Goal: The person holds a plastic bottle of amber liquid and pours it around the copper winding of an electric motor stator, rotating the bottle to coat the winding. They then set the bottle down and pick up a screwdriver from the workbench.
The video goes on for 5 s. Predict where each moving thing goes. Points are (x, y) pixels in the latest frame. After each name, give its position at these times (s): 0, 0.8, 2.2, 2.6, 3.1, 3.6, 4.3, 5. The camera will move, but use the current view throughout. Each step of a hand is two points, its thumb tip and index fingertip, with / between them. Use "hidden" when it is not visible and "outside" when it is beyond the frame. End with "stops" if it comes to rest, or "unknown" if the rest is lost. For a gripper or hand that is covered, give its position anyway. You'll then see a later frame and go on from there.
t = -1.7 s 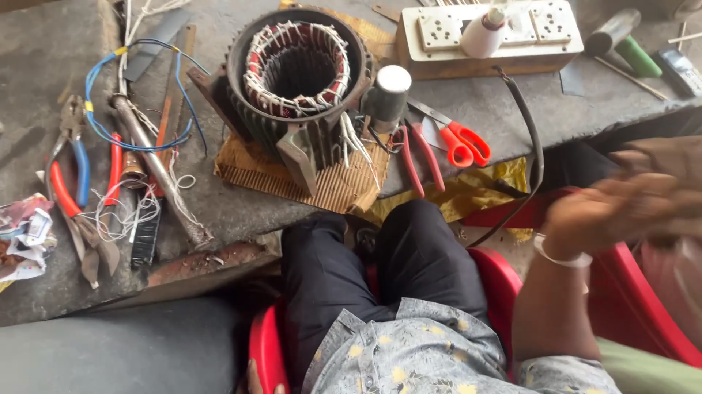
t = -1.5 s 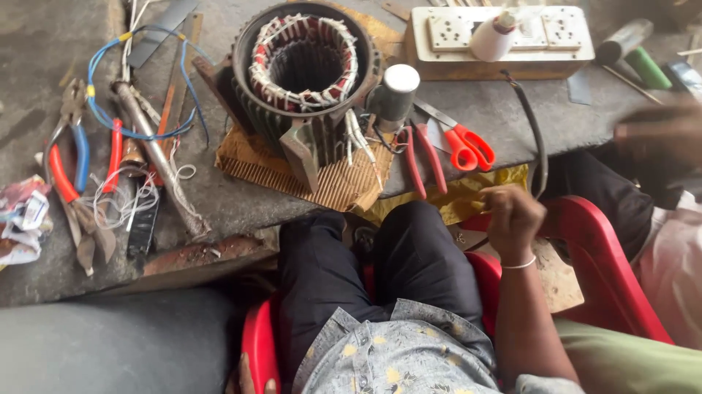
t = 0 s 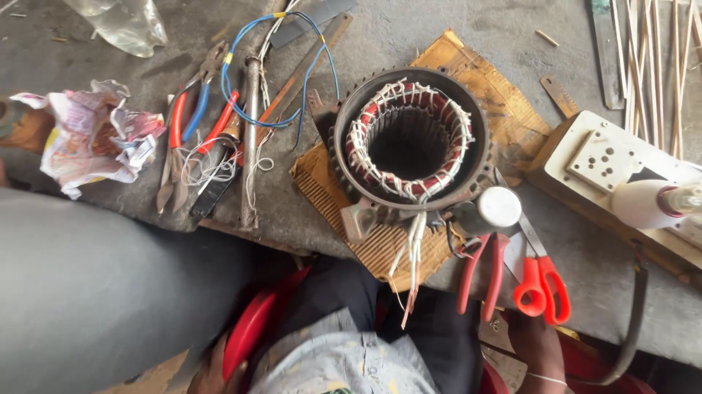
electric motor stator: (410, 148) (410, 148) (410, 148) (404, 165) (400, 160) (403, 157) (409, 160) (413, 178)
orange-handled scissors: (535, 268) (535, 268) (562, 258) (645, 219) stops
cutting pliers with dull red handles: (485, 263) (485, 263) (485, 263) (485, 263) (538, 264) (567, 236) (564, 229) (564, 229)
left hand: (246, 360)/(225, 325) (280, 335)/(277, 329) (385, 266)/(393, 253) (374, 263)/(379, 250) (374, 259)/(378, 246) (379, 249)/(384, 235) (374, 234)/(324, 159) (339, 215)/(349, 140)
right hand: (508, 313)/(516, 300) (513, 299)/(516, 285) (526, 307)/(565, 279) (485, 309)/(526, 270) (520, 296)/(537, 252) (557, 197)/(573, 167) (504, 104)/(450, 83) (519, 258)/(552, 220)

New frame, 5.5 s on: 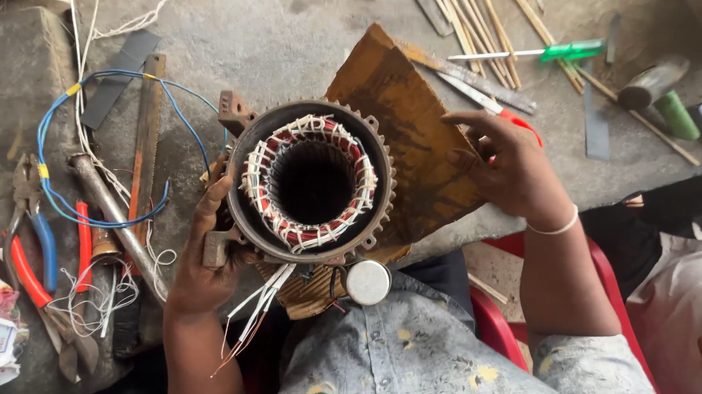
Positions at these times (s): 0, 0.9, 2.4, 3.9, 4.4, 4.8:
orange-handled scissors: (500, 113) (490, 87) (303, 19) (317, 16) stops
cutting pliers with dull red handles: hidden hidden (314, 44) (347, 42) stops
stained cardboard sheet: (395, 159) (387, 174) stops
plastic bottle of amber liquid: hidden hidden hidden (138, 169) (74, 149) (82, 95)
left hand: (261, 256)/(224, 182) (266, 248)/(232, 178) (272, 248)/(235, 171) outside/(31, 114) (129, 140)/outside (149, 123)/outside
right hand: (450, 161)/(449, 120) (502, 106)/(508, 99) (325, 54)/(302, 18) (450, 160)/(451, 146) (472, 179)/(477, 162) (469, 170)/(475, 152)

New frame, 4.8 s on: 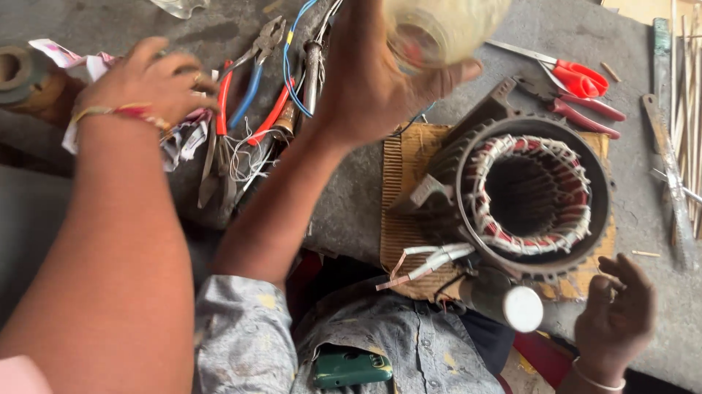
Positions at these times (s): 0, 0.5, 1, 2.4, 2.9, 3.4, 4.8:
plastic bottle of amber liquid: (439, 24) (437, 33) (582, 15) (537, 14) (516, 26) (498, 33) (466, 62)
left hand: (467, 77)/outside (458, 96)/outside (538, 86)/outside outside outside outside (460, 27)/outside
right hand: (599, 283)/(618, 272) (538, 294)/(596, 281) (681, 261)/(692, 236) (667, 68)/outside (689, 183)/outside (646, 191)/(698, 173) (624, 194)/(669, 175)

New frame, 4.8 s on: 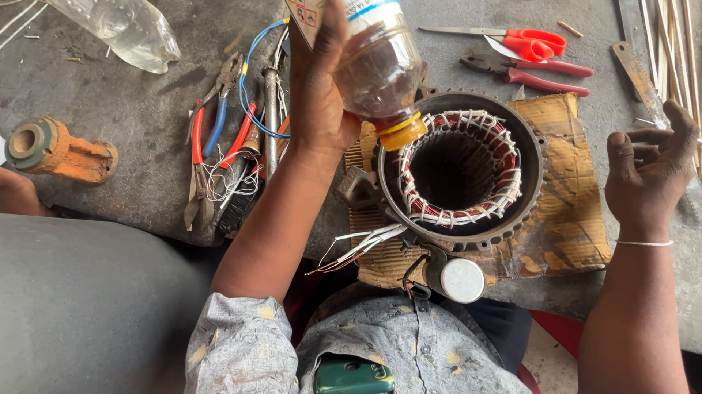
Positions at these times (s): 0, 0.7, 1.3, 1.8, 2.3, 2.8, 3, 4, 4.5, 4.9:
thin wooden stick: hidden hidden hidden hidden hidden hidden hidden outside (444, 140) (424, 129)
left hand: (329, 27)/outside (335, 5)/outside (340, 8)/(369, 7) (331, 6)/(372, 16) (330, 8)/(372, 21) (332, 5)/outside (324, 21)/(367, 19) (318, 49)/(333, 32) (321, 41)/(324, 31) (314, 43)/(303, 36)
right hand: (618, 152)/(661, 121) (613, 140)/(663, 111) (608, 137)/(658, 104) outside outside unknown

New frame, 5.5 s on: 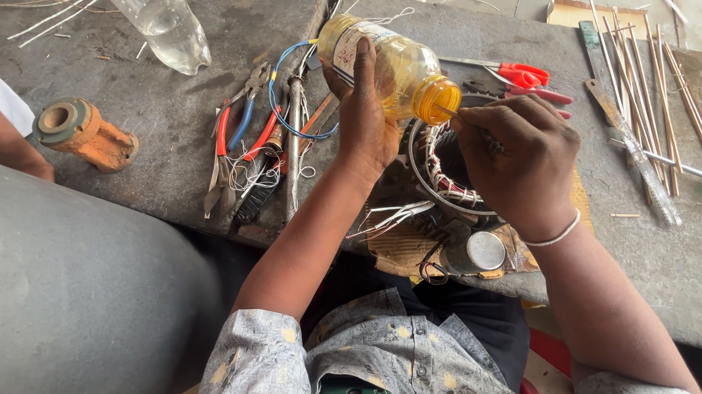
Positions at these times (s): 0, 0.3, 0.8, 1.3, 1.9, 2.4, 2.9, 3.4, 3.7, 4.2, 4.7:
plastic bottle of amber liquid: (387, 68) (383, 66) (379, 67) (380, 65) (385, 69) (384, 74) (387, 71) (413, 51) (409, 41) (407, 48) (409, 61)
left hand: (361, 51)/(340, 50) (362, 48)/(314, 53) (359, 48)/(312, 57) (360, 49)/(316, 63) (360, 49)/(327, 52) (357, 58)/(364, 48) (368, 49)/(348, 45) outside/(397, 9) outside/(397, 8) (370, 3)/(394, 13) (372, 6)/(396, 16)
right hand: (457, 117)/(468, 119) (460, 118)/(468, 121) (453, 115)/(460, 121) (455, 112)/(462, 129) (454, 130)/(460, 142) (632, 74)/(633, 68) (601, 63)/(619, 45) (613, 121)/(627, 101) (593, 124)/(609, 108) (588, 126)/(602, 107) (580, 132)/(594, 113)

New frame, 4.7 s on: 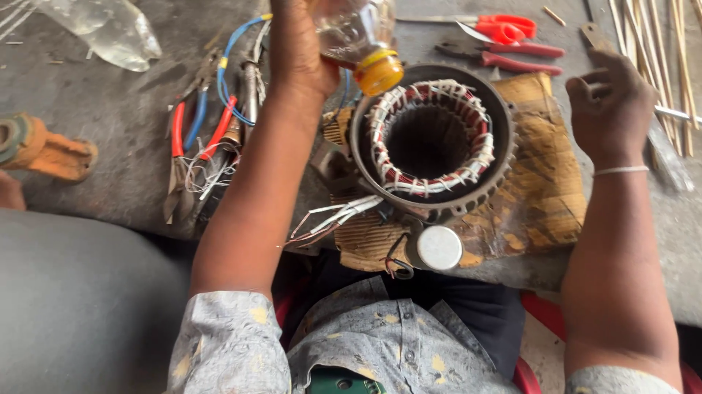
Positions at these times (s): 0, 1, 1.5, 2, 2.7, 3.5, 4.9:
plastic bottle of amber liquid: (356, 27) (352, 43) (351, 33) (348, 43) (365, 35) (352, 11) (368, 15)
right hand: (576, 87)/(591, 63) (568, 86)/(589, 60) (566, 86)/(589, 60) (564, 88)/(586, 63) stops

